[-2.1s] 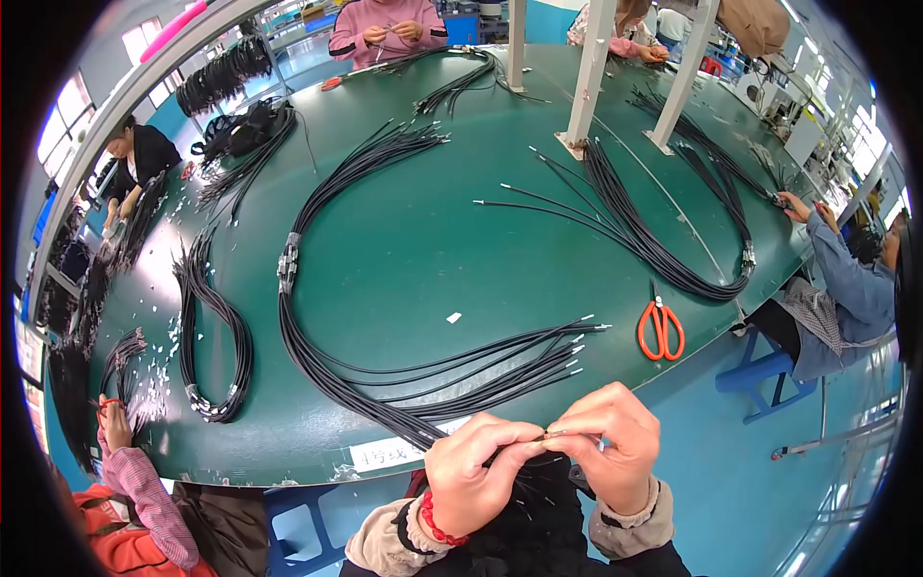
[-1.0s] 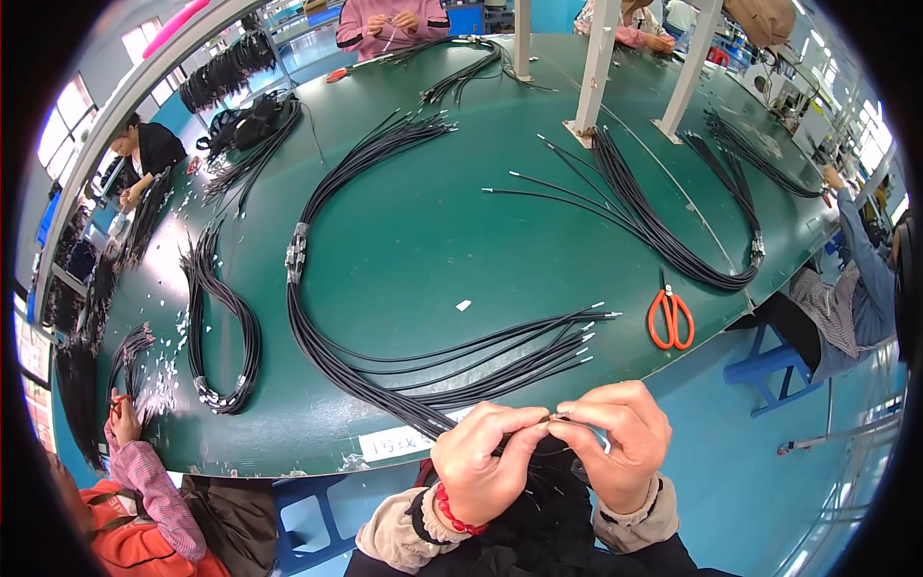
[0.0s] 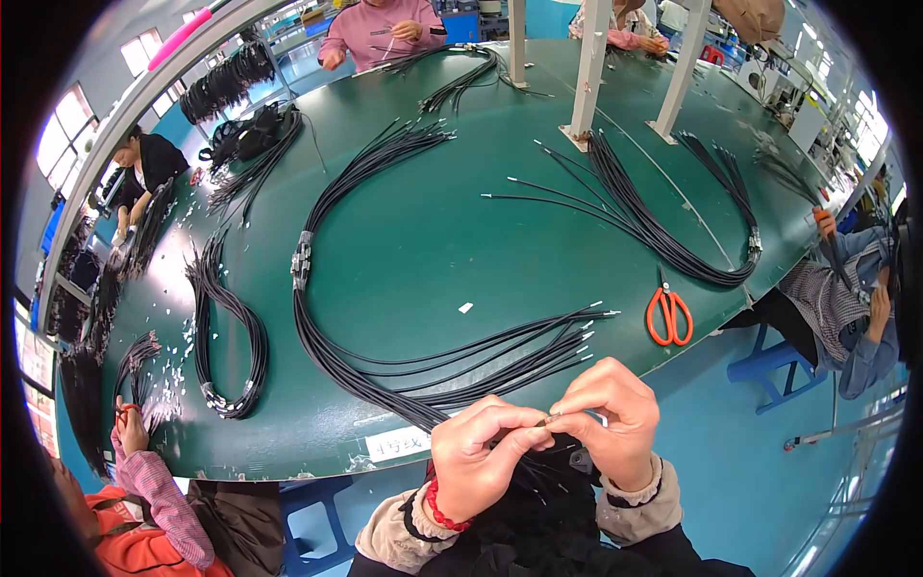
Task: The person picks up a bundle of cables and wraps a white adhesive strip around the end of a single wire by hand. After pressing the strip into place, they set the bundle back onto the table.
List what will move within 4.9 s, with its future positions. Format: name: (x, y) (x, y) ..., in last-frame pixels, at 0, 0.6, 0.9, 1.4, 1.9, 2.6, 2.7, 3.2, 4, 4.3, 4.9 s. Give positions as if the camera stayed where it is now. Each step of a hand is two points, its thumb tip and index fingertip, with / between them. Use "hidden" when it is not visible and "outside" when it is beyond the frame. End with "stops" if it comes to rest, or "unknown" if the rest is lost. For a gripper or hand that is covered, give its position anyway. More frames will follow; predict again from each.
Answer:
long bundle of black cables: (300, 294) (280, 284) (287, 293) (280, 293) (276, 298) (323, 272) (332, 272) (501, 268) (697, 273) (600, 266) (435, 248)
white adhesive strip: (604, 423) (611, 433) (621, 439) (606, 444) (590, 431) (621, 420) (627, 419) (692, 437) (779, 374) (726, 394) (672, 406)
left hand: (539, 425)/(540, 418) (541, 424)/(529, 414) (546, 432)/(538, 425) (544, 437)/(539, 427) (540, 445)/(541, 437) (578, 428)/(576, 418) (583, 426)/(583, 414) (659, 422)/(662, 408) (736, 365)/(737, 359) (700, 389)/(700, 379) (646, 394)/(642, 387)
right hand: (545, 422)/(560, 407) (547, 419)/(552, 410) (562, 428)/(568, 416) (552, 432)/(565, 428) (541, 440)/(552, 430) (578, 434)/(586, 414) (592, 427)/(600, 407) (674, 438)/(678, 419) (773, 375)/(769, 362) (714, 388)/(717, 375) (647, 411)/(655, 389)

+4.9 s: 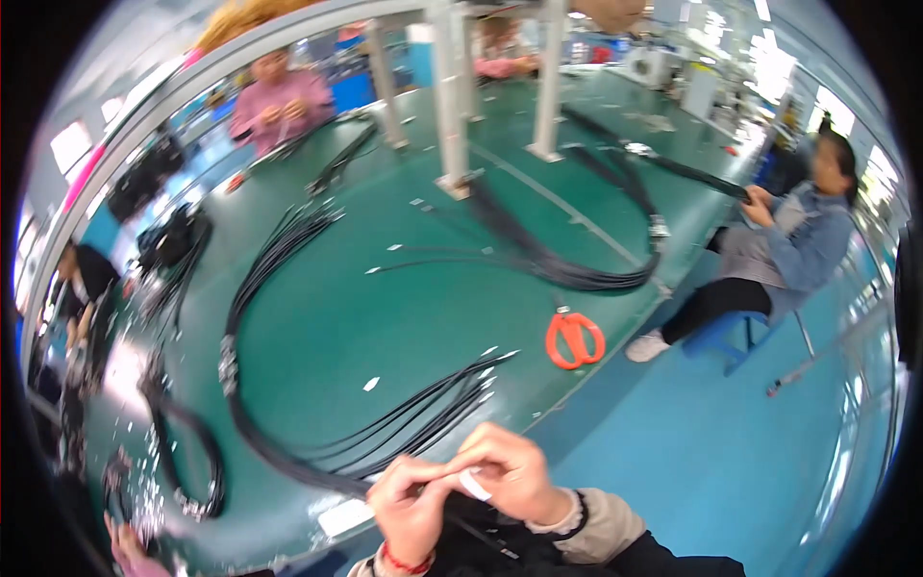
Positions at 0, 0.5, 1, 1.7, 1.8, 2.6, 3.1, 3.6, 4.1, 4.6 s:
long bundle of black cables: (235, 400) (207, 396) (213, 396) (227, 391) (228, 392) (222, 392) (216, 390) (223, 395) stops
white adhesive strip: (473, 485) (403, 481) (407, 482) (416, 474) (415, 474) (413, 475) (402, 458) stops
left hand: (449, 474)/(438, 470) (375, 468)/(362, 462) (386, 471)/(372, 464) (400, 467)/(389, 461) (401, 467)/(391, 463) (403, 469)/(395, 468) (384, 463)/(376, 453) stops
right hand: (448, 490)/(444, 474) (372, 473)/(380, 461) (377, 471)/(385, 460) (393, 470)/(390, 460) (396, 473)/(392, 463) (393, 481)/(394, 458) (398, 470)/(404, 449) (399, 466)/(405, 454) (393, 467)/(396, 456) (397, 469)/(409, 462)

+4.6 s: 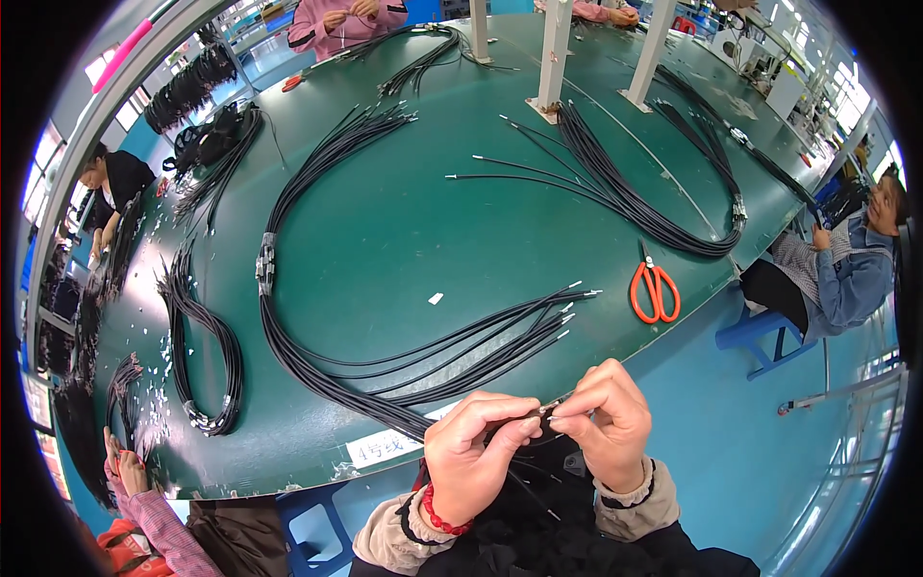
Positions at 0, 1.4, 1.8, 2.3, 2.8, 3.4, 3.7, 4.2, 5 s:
long bundle of black cables: (265, 300) (246, 330) (252, 326) (254, 328) (253, 330) (267, 323) (271, 324) (269, 328) (254, 333)
white adhesive strip: (555, 408) (532, 442) (543, 440) (538, 448) (545, 445) (568, 435) (559, 438) hidden hidden
left hand: (527, 418)/(527, 404) (483, 427)/(474, 423) (493, 423)/(484, 416) (498, 429)/(488, 426) (503, 431)/(495, 424) (517, 424)/(509, 416) (512, 420)/(502, 413) (505, 426)/(490, 417) (503, 431)/(493, 423)
right hand: (546, 422)/(562, 412) (492, 439)/(512, 428) (502, 428)/(521, 422) (495, 429)/(516, 427) (504, 440)/(523, 431) (519, 424)/(526, 410) (513, 421)/(521, 411) (512, 426)/(525, 421) (501, 433)/(512, 423)

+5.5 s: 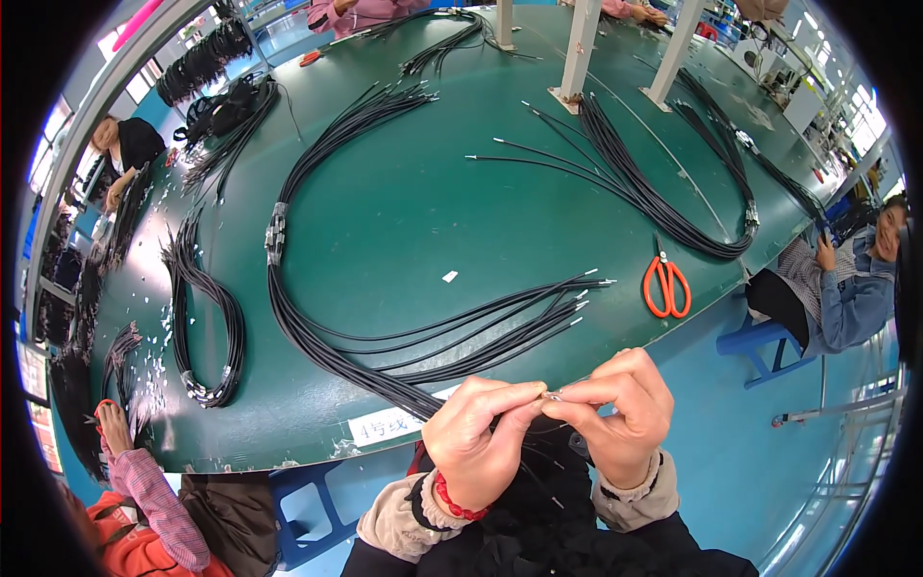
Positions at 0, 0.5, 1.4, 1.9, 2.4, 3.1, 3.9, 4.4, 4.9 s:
long bundle of black cables: (273, 270) (286, 266) (265, 269) (268, 222) hidden hidden (295, 288) (281, 293) (280, 298)
left hand: (538, 396)/(531, 383) (562, 406)/(557, 388) (544, 406)/(539, 399) (580, 391)/(575, 382) (808, 438)/(828, 436) (800, 426)/(806, 423) (520, 391)/(514, 382) (505, 399)/(498, 390) unknown
right hand: (542, 405)/(570, 393) (557, 400)/(572, 385) (549, 411)/(578, 398) (590, 394)/(606, 372) (848, 426)/(862, 404) (846, 431)/(850, 420) (528, 394)/(541, 386) (512, 402)/(527, 393) (516, 402)/(524, 392)

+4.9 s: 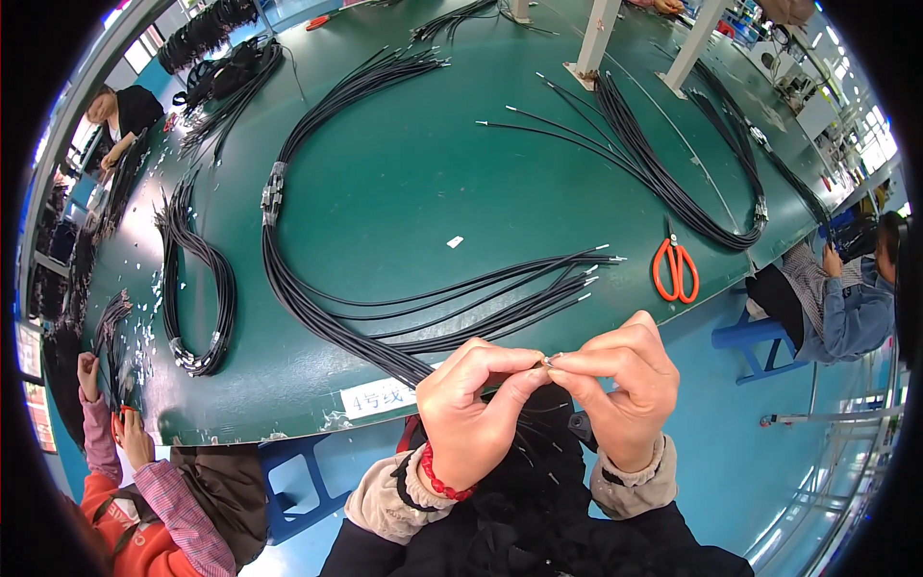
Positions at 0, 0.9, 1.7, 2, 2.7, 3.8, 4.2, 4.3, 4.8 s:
long bundle of black cables: (268, 231) (263, 227) (290, 133) outside hidden (671, 32) hidden hidden hidden
white adhesive strip: hidden hidden (700, 378) (821, 434) hidden hidden hidden hidden hidden
right hand: (550, 370)/(565, 358) (529, 392)/(564, 380) (651, 437)/(653, 370) (801, 465)/(807, 439) (795, 524)/(808, 503) (758, 418)/(782, 351) (840, 420)/(852, 370) (858, 439)/(864, 396) (860, 478)/(852, 470)

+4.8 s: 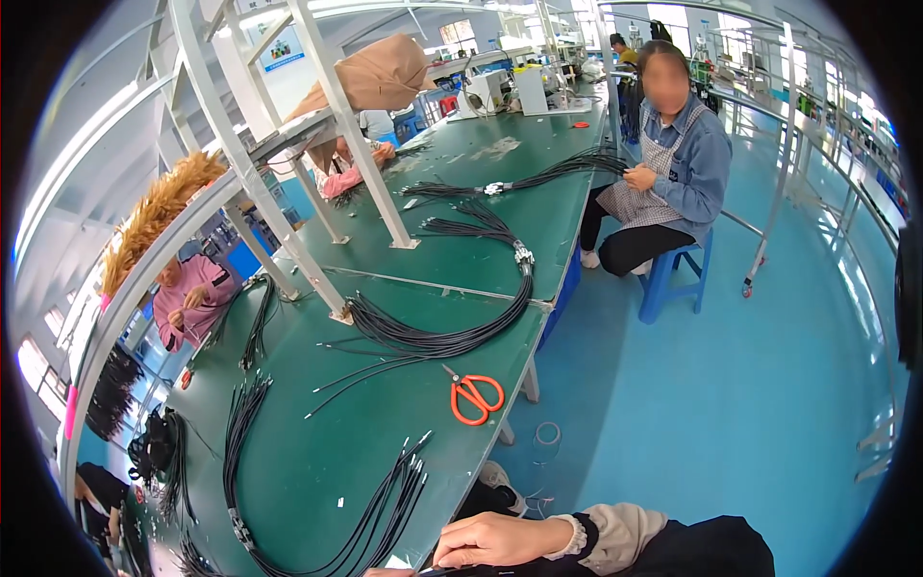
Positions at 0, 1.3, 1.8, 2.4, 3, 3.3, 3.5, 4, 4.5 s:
long bundle of black cables: (255, 555) (198, 532) (207, 548) (203, 528) (249, 540) (245, 541) (239, 541) (223, 556) (220, 567)
white adhesive strip: hidden (322, 474) (352, 537) (392, 533) (369, 507) (373, 507) (364, 506) (303, 543) (299, 564)
left hand: outside (319, 576)/(316, 570) (350, 559)/(343, 543) (385, 543)/(376, 525) (349, 530)/(343, 522) (337, 525)/(331, 519) (331, 519)/(336, 515) (312, 567)/(306, 560) outside
right hand: (445, 566)/(437, 561) (335, 483)/(332, 484) (364, 541)/(360, 541) (419, 549)/(415, 551) (378, 513)/(380, 517) (382, 515)/(384, 519) (374, 513)/(375, 516) (306, 548)/(309, 543) (298, 565)/(304, 563)

